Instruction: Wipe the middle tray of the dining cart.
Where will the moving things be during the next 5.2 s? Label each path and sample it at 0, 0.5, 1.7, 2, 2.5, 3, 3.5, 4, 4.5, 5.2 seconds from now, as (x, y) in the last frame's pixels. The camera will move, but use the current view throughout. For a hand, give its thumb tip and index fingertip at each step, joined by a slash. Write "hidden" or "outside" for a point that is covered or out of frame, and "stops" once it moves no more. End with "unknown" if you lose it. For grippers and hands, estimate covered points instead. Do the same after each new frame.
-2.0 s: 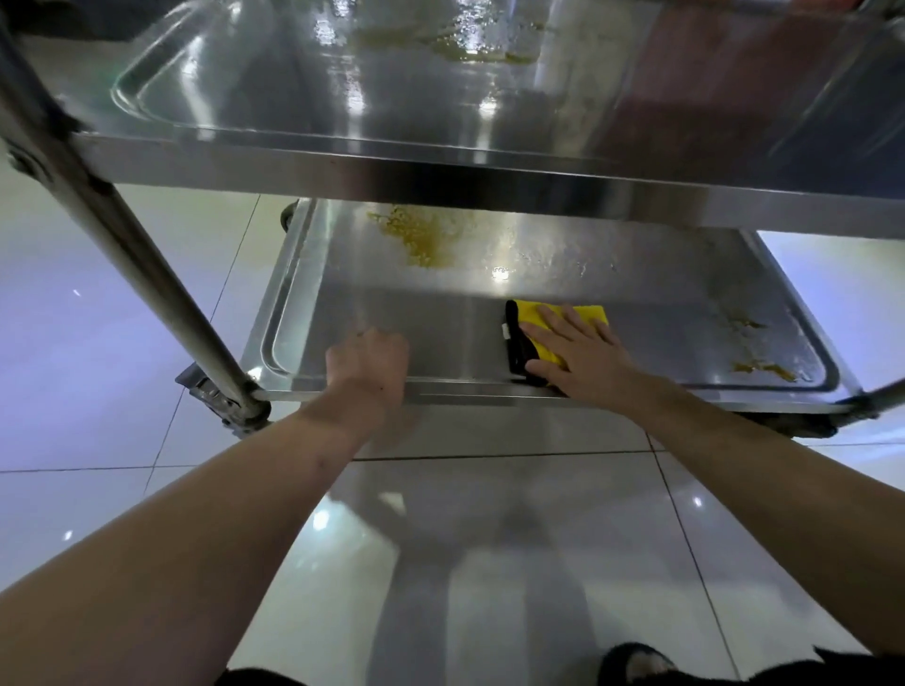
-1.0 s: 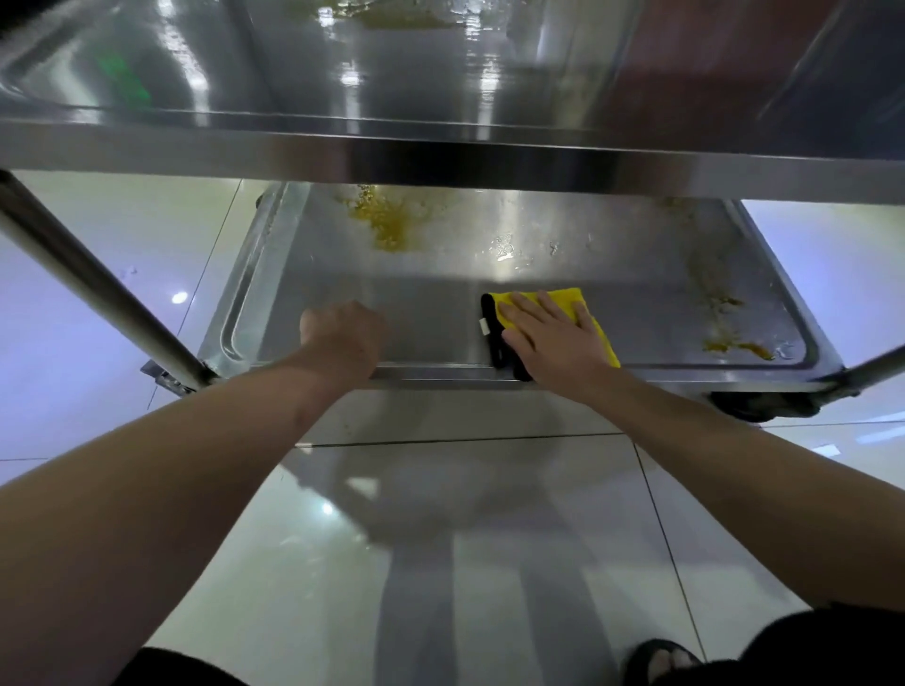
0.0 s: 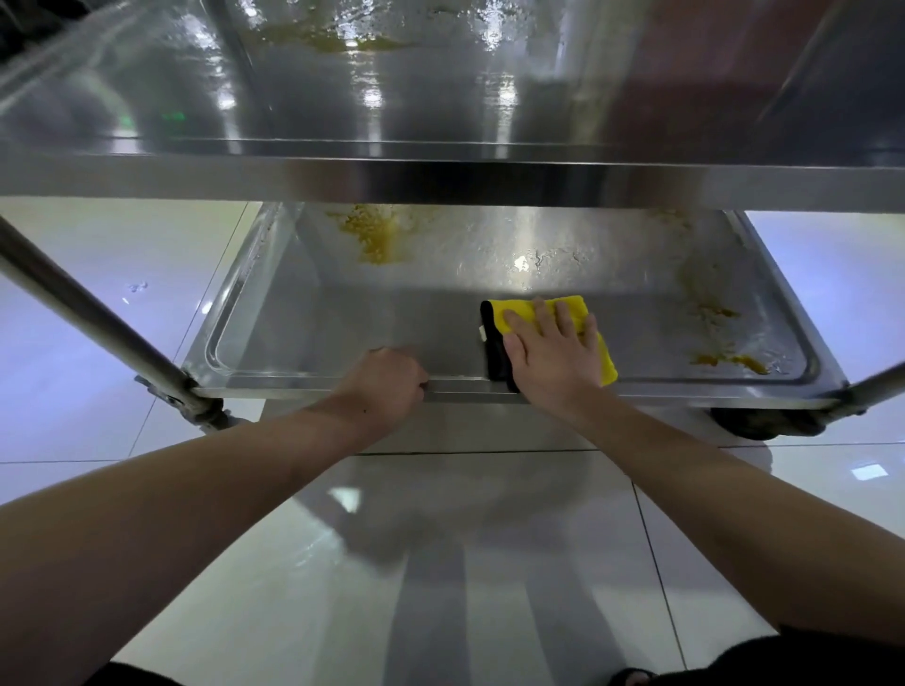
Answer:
yellow and black cleaning cloth: (544, 337) (555, 332) (542, 313) (594, 316) (483, 295) (593, 296) (503, 290) (573, 291) (576, 292) (646, 296)
right hand: (512, 334)/(512, 313) (531, 331)/(530, 308) (517, 308)/(518, 289) (568, 307)/(570, 291) (454, 291)/(461, 275) (570, 291)/(573, 272) (473, 285)/(478, 267) (551, 283)/(553, 265) (546, 283)/(551, 266) (628, 290)/(626, 270)

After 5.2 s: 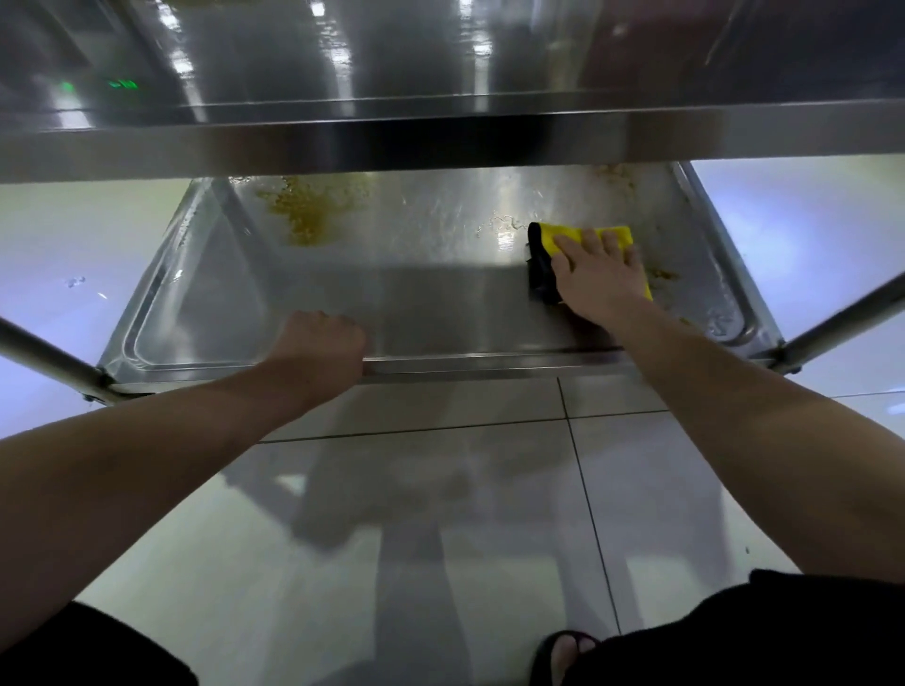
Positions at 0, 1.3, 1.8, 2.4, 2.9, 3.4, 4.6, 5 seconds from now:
yellow and black cleaning cloth: (584, 262) (558, 263) (639, 257) (578, 261) (662, 255) (556, 257) (577, 260) (624, 249)
left hand: (341, 351)/(341, 352) (508, 362)/(493, 369) (509, 348)/(493, 363) (504, 349)/(488, 360) (502, 350)/(485, 361) (504, 351)/(488, 362) (502, 354)/(489, 364) (500, 360)/(489, 365)
right hand: (563, 257)/(565, 236) (530, 260)/(529, 238) (628, 256)/(618, 238) (556, 256)/(550, 239) (640, 249)/(635, 231) (535, 250)/(529, 231) (556, 254)/(549, 234) (611, 245)/(603, 227)

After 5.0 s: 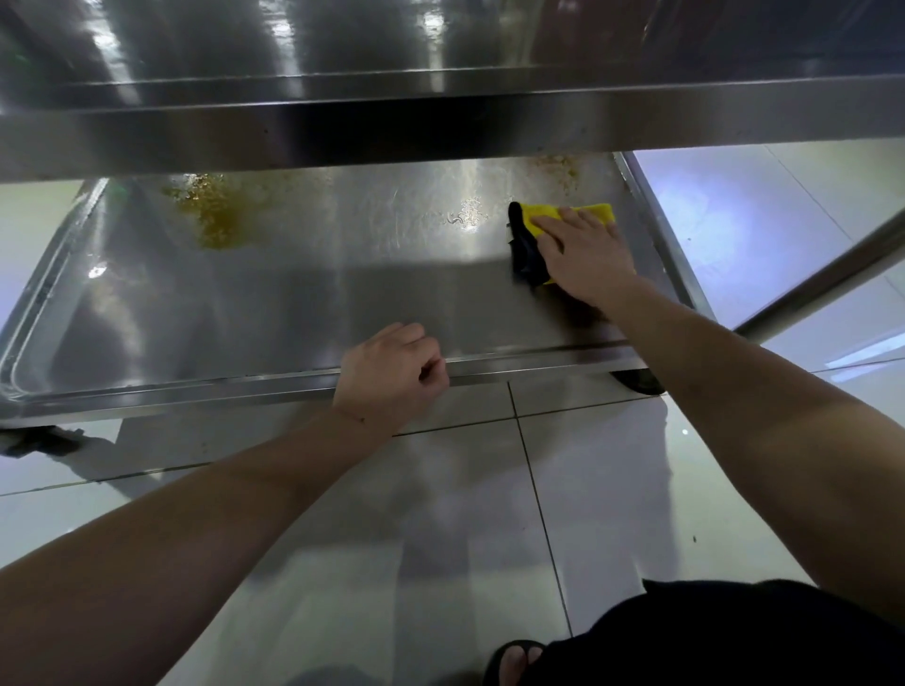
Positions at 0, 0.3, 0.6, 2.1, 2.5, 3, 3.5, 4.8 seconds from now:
yellow and black cleaning cloth: (560, 240) (606, 238) (621, 250) (584, 275) (600, 310) (620, 316) (550, 325) (542, 335)
left hand: (430, 367)/(416, 374) (433, 364)/(419, 372) (447, 371)/(432, 382) (473, 387)/(446, 382) (471, 387)/(443, 381) (473, 386)/(445, 381) (474, 390)/(443, 384) (442, 400)/(410, 387)
right hand: (545, 237)/(539, 218) (592, 233)/(590, 213) (607, 250)/(605, 230) (560, 272)/(552, 248) (590, 309)/(572, 282) (585, 322)/(584, 287) (513, 337)/(513, 298) (503, 355)/(507, 328)

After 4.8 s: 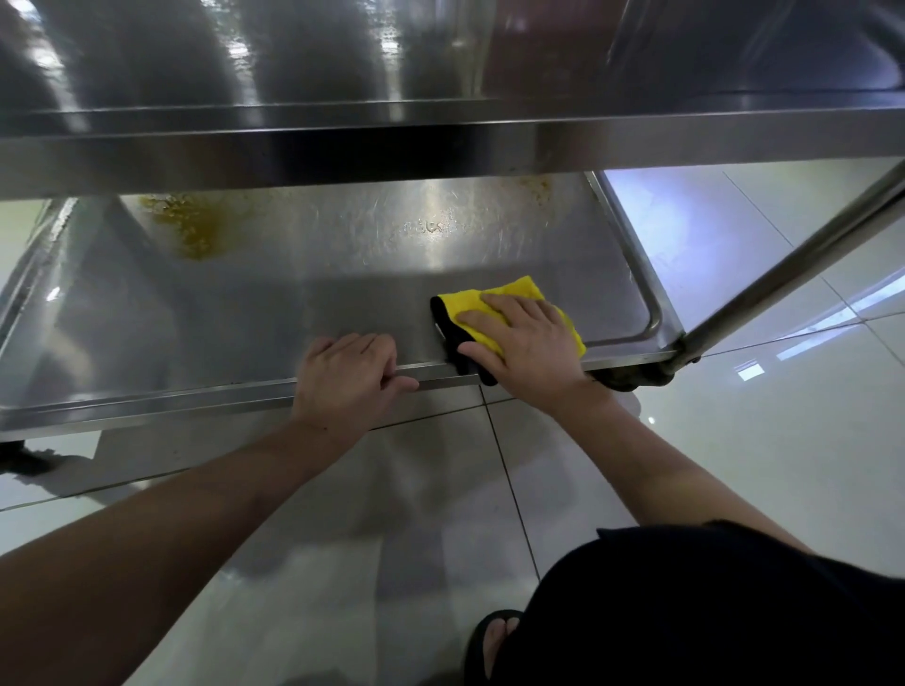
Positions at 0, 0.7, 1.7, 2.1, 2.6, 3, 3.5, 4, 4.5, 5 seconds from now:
yellow and black cleaning cloth: (502, 321) (588, 337) (601, 326) (596, 317) (509, 300) (522, 280) (566, 263) (430, 266) (513, 258) (394, 261)
left hand: (412, 386)/(381, 375) (415, 382)/(379, 373) (411, 385)/(391, 375) (413, 382)/(390, 375) (415, 386)/(393, 378) (416, 382)/(393, 378) (395, 377)/(380, 376) (394, 381)/(376, 385) stops
right hand: (467, 341)/(470, 317) (563, 327)/(585, 313) (585, 315)/(597, 303) (576, 310)/(581, 282) (470, 302)/(466, 275) (489, 283)/(491, 253) (533, 260)/(538, 235) (396, 266)/(397, 247) (489, 256)/(492, 238) (360, 263)/(362, 243)

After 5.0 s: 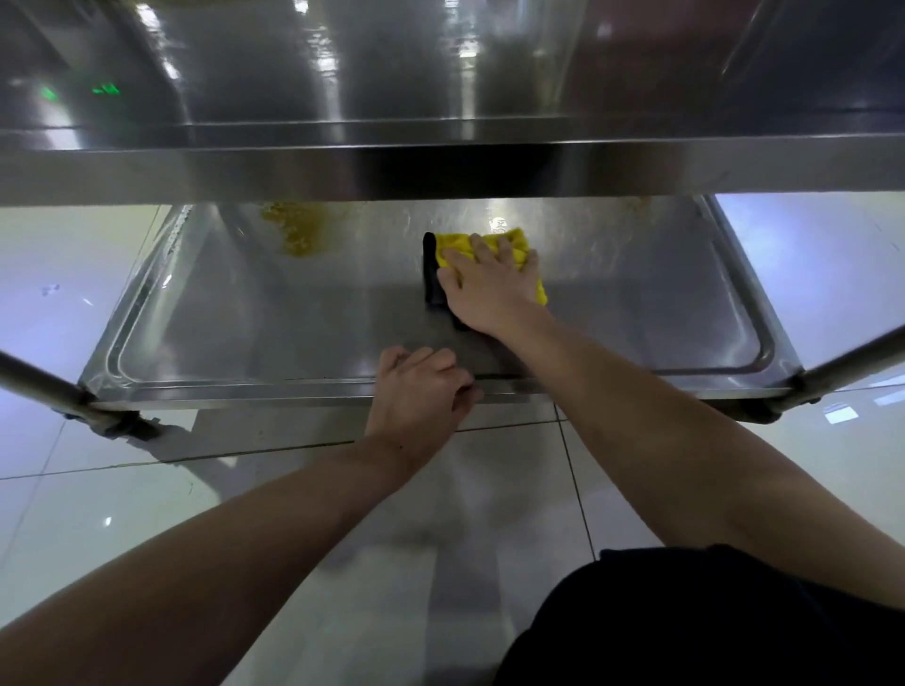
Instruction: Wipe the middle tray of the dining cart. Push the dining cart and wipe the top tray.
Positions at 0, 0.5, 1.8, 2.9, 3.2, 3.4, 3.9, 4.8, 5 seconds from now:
yellow and black cleaning cloth: (481, 269) (542, 270) (545, 375) hidden hidden hidden hidden hidden hidden
left hand: (473, 391)/(462, 391) (476, 388)/(457, 390) (424, 421)/(445, 409) unknown
right hand: (449, 269)/(450, 248) (517, 266)/(519, 248) (528, 369)/(534, 352) unknown

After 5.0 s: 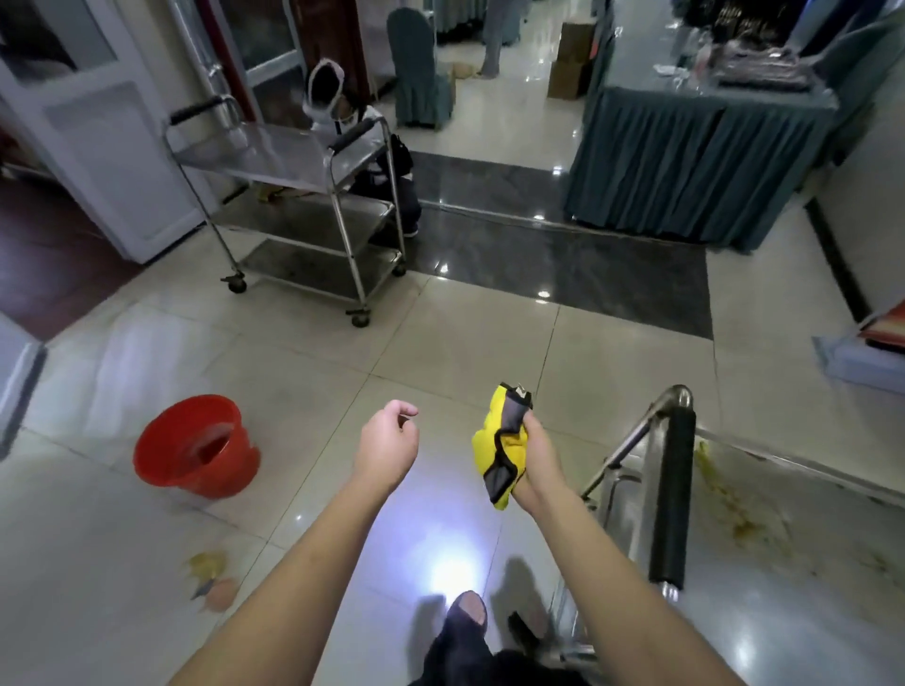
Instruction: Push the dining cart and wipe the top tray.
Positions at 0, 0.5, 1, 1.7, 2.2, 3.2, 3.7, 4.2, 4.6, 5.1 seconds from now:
yellow and black cleaning cloth: (503, 443) (574, 296) (684, 252) (874, 311) outside outside outside outside outside outside
left hand: (400, 427)/(415, 416) (494, 270)/(504, 269) (614, 211)/(624, 213) (828, 246)/(838, 251) outside outside outside outside outside outside
right hand: (517, 410)/(496, 422) (579, 280)/(578, 279) (689, 237)/(704, 243) (900, 302)/outside outside outside outside outside outside outside

